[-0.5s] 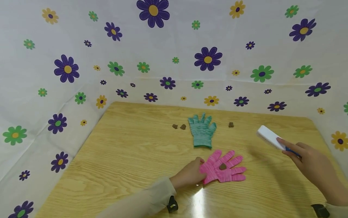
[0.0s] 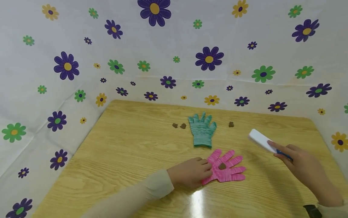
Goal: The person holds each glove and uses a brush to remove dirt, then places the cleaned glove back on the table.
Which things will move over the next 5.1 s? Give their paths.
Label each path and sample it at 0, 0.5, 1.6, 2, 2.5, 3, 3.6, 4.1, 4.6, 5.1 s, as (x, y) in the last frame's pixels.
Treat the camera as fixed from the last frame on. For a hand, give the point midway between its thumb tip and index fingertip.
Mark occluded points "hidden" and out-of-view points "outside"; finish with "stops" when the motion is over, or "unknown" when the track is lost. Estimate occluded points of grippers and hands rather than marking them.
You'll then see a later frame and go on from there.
white brush with blue handle: (266, 143) (243, 156) (230, 172) (230, 172) (238, 163) (233, 160) (244, 143) (252, 138) (249, 142) (255, 139)
brown dirt clump: (222, 166) (222, 166) (226, 162) (228, 160) hidden hidden (228, 151) (233, 145) stops
left hand: (199, 173) (199, 179) (199, 184) (199, 184) (199, 184) (199, 183) (197, 185) (199, 185) (203, 187) (204, 187)
right hand: (259, 146) (240, 159) (224, 168) (229, 169) (233, 163) (229, 161) (238, 146) (246, 141) (245, 142) (251, 140)

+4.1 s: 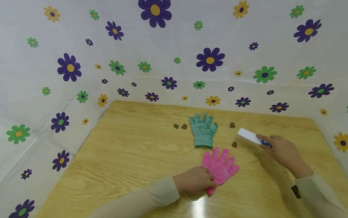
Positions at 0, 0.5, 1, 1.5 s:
white brush with blue handle: (253, 137) (250, 142) (256, 138) (277, 132)
pink glove: (219, 169) (221, 170) (222, 170) (233, 157)
left hand: (201, 185) (205, 187) (206, 187) (225, 169)
right hand: (247, 141) (246, 142) (252, 140) (270, 136)

